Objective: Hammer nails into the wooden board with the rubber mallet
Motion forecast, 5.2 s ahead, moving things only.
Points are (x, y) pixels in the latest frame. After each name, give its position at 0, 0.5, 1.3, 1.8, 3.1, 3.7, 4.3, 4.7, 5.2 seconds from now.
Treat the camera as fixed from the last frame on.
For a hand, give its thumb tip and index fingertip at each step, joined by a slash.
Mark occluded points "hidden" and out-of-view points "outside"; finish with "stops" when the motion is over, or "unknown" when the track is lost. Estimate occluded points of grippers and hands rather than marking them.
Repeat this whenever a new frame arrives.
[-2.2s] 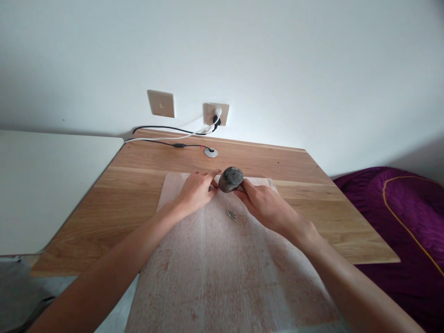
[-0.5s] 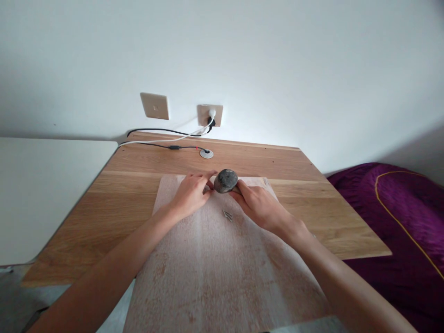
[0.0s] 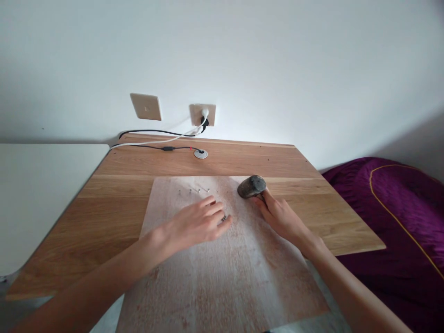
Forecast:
dark rubber mallet: (252, 187) (251, 186) (252, 185) (251, 186) (230, 181) (228, 184) (235, 182) (268, 198) (265, 197)
small metal nail: hidden (225, 205) (216, 189) stops
left hand: (220, 220)/(228, 220) (221, 203)/(221, 207) (216, 189)/(216, 192) (218, 189)/(218, 192) (214, 190)/(222, 178) (212, 190)/(222, 177) (213, 189)/(222, 177) (217, 219)/(234, 218) (218, 216)/(223, 223)
right hand: (256, 198)/(255, 198) (255, 197)/(254, 197) (256, 196)/(255, 199) (256, 197)/(255, 201) (235, 192)/(237, 195) (233, 194)/(237, 196) (240, 193)/(241, 196) (272, 210)/(269, 209) (270, 210)/(268, 211)

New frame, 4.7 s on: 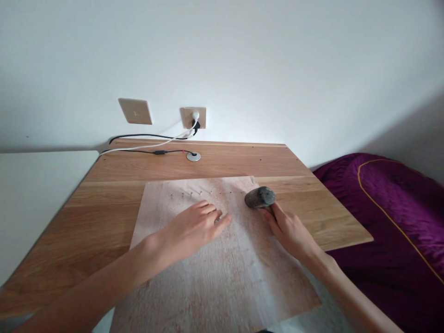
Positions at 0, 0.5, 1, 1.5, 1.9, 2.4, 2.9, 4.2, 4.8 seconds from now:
dark rubber mallet: (260, 198) (257, 198) (256, 196) (257, 197) (256, 197) (247, 185) (232, 179) (229, 183) (260, 190)
left hand: (210, 222)/(227, 220) (211, 219)/(216, 226) (222, 192)/(221, 192) (221, 191)/(218, 193) (221, 191)/(218, 193) (218, 192)/(224, 183) (217, 192)/(222, 185) (214, 191)/(222, 175) (213, 214)/(222, 217)
right hand: (264, 210)/(262, 209) (262, 210)/(261, 211) (262, 209)/(261, 210) (262, 210)/(261, 211) (262, 210)/(260, 210) (252, 197)/(252, 200) (238, 190)/(240, 194) (235, 193)/(235, 194) (264, 202)/(262, 202)

